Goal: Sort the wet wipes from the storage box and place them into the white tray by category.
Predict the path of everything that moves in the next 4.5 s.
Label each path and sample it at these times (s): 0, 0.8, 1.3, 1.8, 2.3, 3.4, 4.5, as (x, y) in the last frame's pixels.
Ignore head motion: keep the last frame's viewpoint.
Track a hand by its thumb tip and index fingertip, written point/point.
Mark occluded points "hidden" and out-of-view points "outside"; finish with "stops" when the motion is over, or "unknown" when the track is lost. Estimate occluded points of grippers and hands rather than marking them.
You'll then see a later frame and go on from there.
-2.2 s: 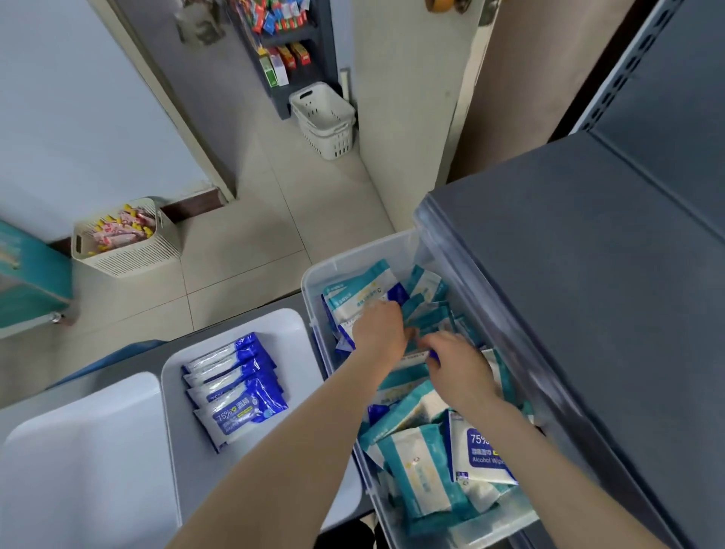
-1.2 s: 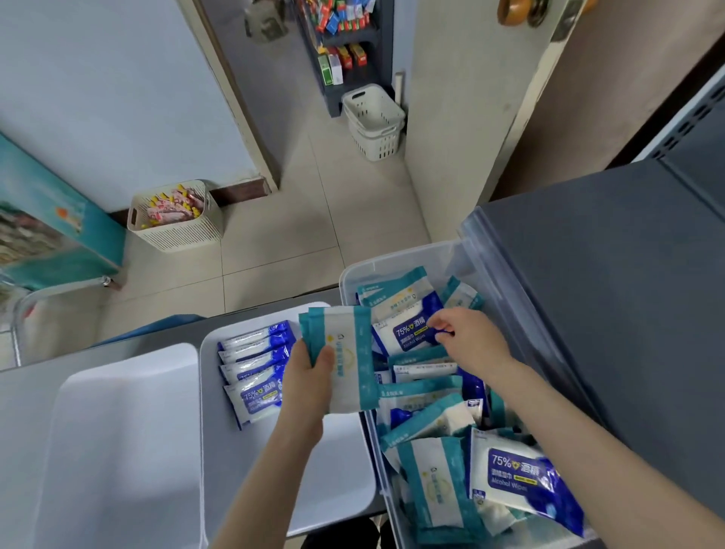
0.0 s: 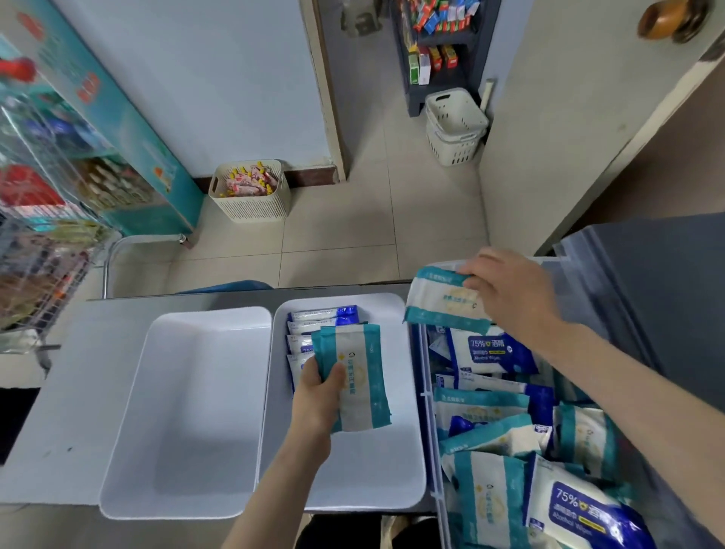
bunch of teal wet wipe packs: (352, 376) (204, 351) (216, 342) (205, 332) stops
teal wet wipe pack: (447, 300) (188, 398) (187, 379) (195, 367) (205, 377) (197, 371) (197, 371)
bunch of teal wet wipe packs: (491, 498) hidden hidden hidden hidden (485, 510) (497, 440)
left hand: (336, 364)/(340, 360) (189, 344)/(195, 334) (194, 336)/(205, 335) (192, 394)/(199, 365) (193, 399)/(195, 367) (485, 429)/(492, 409) (469, 407)/(473, 398)
right hand: (471, 273)/(454, 268) (213, 397)/(194, 388) (202, 366)/(200, 362) (221, 349)/(229, 333) (237, 354)/(228, 360) (504, 482)/(512, 469) (501, 453)/(523, 394)

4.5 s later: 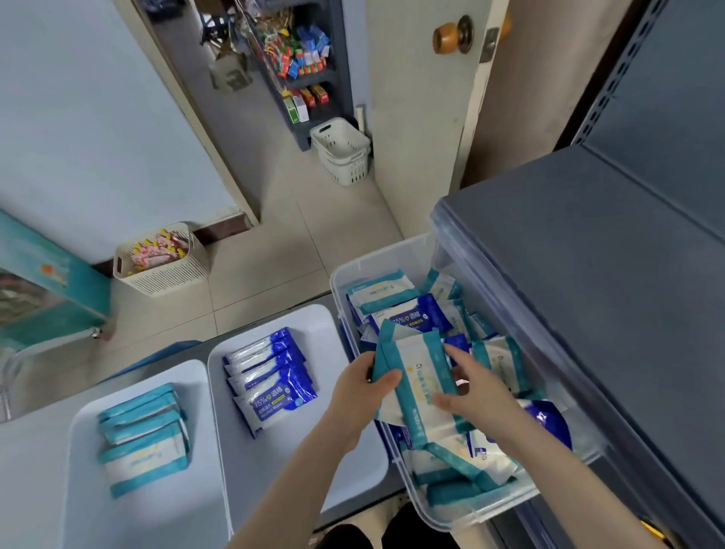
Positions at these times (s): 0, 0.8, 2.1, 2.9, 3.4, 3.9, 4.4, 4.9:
bunch of teal wet wipe packs: (417, 383) (369, 358) (154, 472) (172, 492) (166, 488) (147, 488) stops
blue alcohol wipe packs: (544, 421) (477, 430) (296, 450) (280, 426) (265, 436) (278, 423) stops
bunch of teal wet wipe packs: hidden (418, 376) (418, 376) (418, 376) (418, 376) (418, 376) (430, 373) (436, 397)
left hand: (396, 370)/(397, 361) (373, 361)/(354, 343) (141, 481)/(128, 466) (144, 487)/(159, 449) (152, 470)/(151, 436) (331, 380)/(341, 354) (414, 382)/(407, 352) (434, 367)/(420, 379)
right hand: (430, 396)/(434, 343) (488, 415)/(475, 401) (282, 450)/(283, 439) (267, 422)/(259, 397) (266, 423)/(266, 388) (420, 418)/(407, 387) (463, 443)/(464, 431) (452, 385)/(443, 375)

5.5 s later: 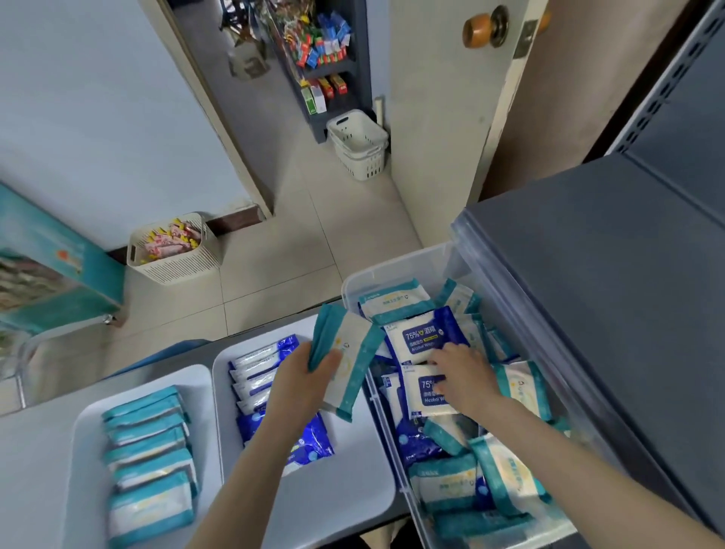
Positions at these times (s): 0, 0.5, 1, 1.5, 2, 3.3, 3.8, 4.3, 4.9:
bunch of teal wet wipe packs: (343, 357) (293, 397) (244, 434) (154, 471) (146, 532) (142, 548) stops
bunch of blue alcohol wipe packs: (431, 391) (414, 347) (388, 328) (269, 464) (258, 482) (278, 489) stops
bunch of teal wet wipe packs: (510, 475) (510, 475) (510, 475) (510, 475) (510, 475) (510, 475) (488, 482) (441, 420) (395, 403)
left hand: (333, 351)/(332, 363) (283, 392)/(287, 395) (238, 429)/(240, 431) (151, 466)/(152, 470) (144, 528)/(153, 498) (340, 417)/(348, 397) (433, 468)/(446, 443) (403, 398)/(402, 398) (377, 394)/(388, 401)
right hand: (435, 381)/(431, 362) (426, 340)/(416, 317) (402, 319)/(406, 297) (283, 448)/(280, 430) (285, 462)/(275, 452) (416, 453)/(401, 424) (511, 463)/(493, 443) (481, 407)/(486, 395) (461, 426)/(439, 401)

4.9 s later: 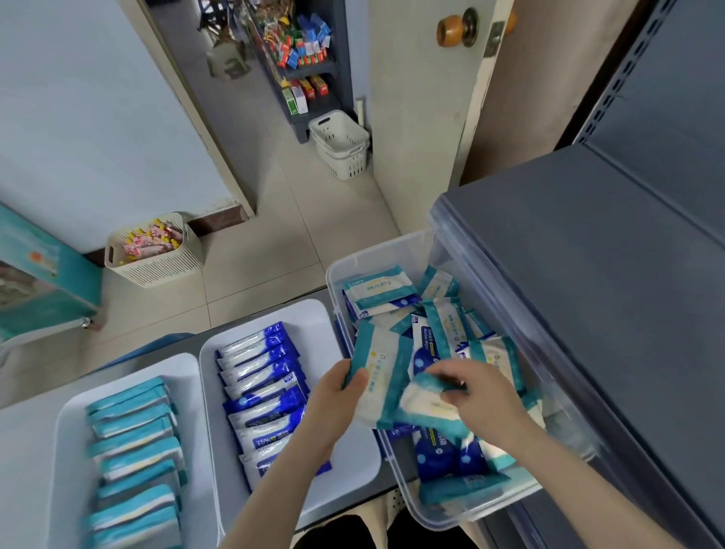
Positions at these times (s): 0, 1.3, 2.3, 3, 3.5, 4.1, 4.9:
bunch of teal wet wipe packs: (379, 374) (337, 375) (342, 380) (335, 379) (309, 392) (136, 488) (179, 539)
bunch of blue alcohol wipe packs: (424, 345) (422, 347) (419, 368) (401, 391) (408, 321) (284, 482) (281, 477)
left hand: (362, 367)/(373, 374) (336, 378)/(331, 369) (342, 384)/(335, 376) (333, 383)/(327, 375) (300, 395)/(293, 387) (97, 517)/(89, 499) outside/(136, 539)
right hand: (441, 393)/(421, 371) (438, 395)/(415, 364) (419, 384)/(434, 365) (391, 389)/(407, 379) (405, 313)/(402, 307) (296, 483)/(289, 476) (283, 468)/(268, 455)

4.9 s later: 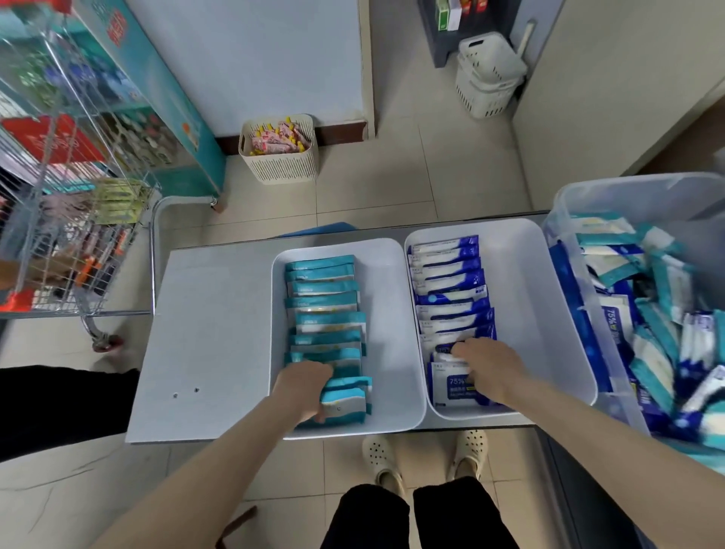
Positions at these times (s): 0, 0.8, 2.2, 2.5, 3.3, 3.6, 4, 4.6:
bunch of teal wet wipe packs: (338, 400) (329, 384) stops
bunch of teal wet wipe packs: outside outside (661, 335) (654, 337) (632, 355) (649, 365) (617, 300) (599, 304)
bunch of blue alcohol wipe packs: hidden hidden outside outside outside outside outside (700, 379)
left hand: (323, 414)/(326, 385) (458, 338)/(461, 315) (644, 288)/(651, 286) (642, 283)/(657, 293) (639, 333)/(634, 333) (691, 378)/(652, 368) (625, 310)/(605, 313) (600, 313)/(584, 316)
right hand: (471, 371)/(454, 355) (544, 360)/(532, 331) outside (699, 300)/(712, 299) (679, 351)/(668, 336) (680, 364)/(689, 336) outside/(711, 359) (660, 352)/(665, 323)

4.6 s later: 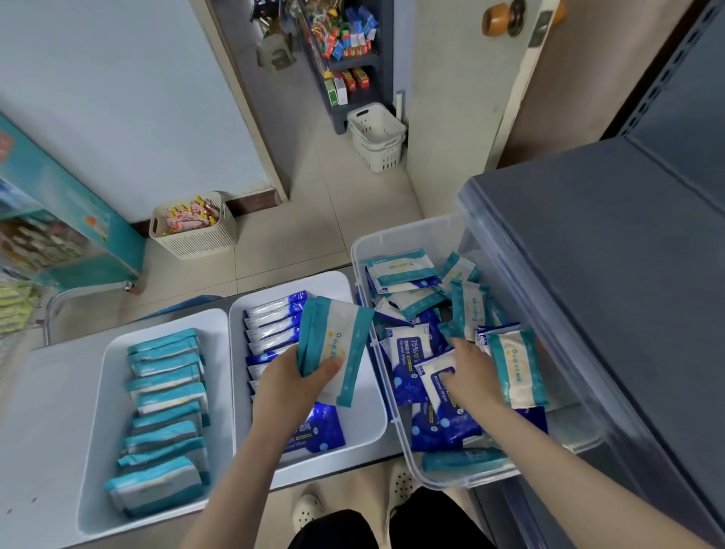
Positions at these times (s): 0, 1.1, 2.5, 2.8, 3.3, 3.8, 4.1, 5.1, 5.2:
bunch of teal wet wipe packs: (334, 346) (290, 370) (155, 485) (175, 482) (178, 470) (173, 459) stops
bunch of blue alcohol wipe packs: (449, 394) (403, 326) (278, 441) (278, 440) (275, 442) (294, 435) stops
teal wet wipe pack: (517, 368) (517, 368) (517, 368) (517, 368) (517, 368) (517, 368) (517, 368) (466, 383) (456, 381)
left hand: (335, 355)/(326, 359) (296, 373)/(284, 382) (123, 496)/(129, 474) (144, 484)/(147, 477) (147, 481)/(153, 459) (202, 413)/(208, 398) (323, 378)/(331, 366) (455, 360)/(450, 358) (444, 342)/(443, 345)
right hand: (445, 372)/(450, 344) (404, 321)/(413, 305) (297, 428)/(292, 424) (292, 430)/(284, 422) (284, 422)/(275, 408) (295, 406)/(290, 388) (398, 392)/(391, 372) (483, 380)/(491, 352) (469, 369)/(473, 350)

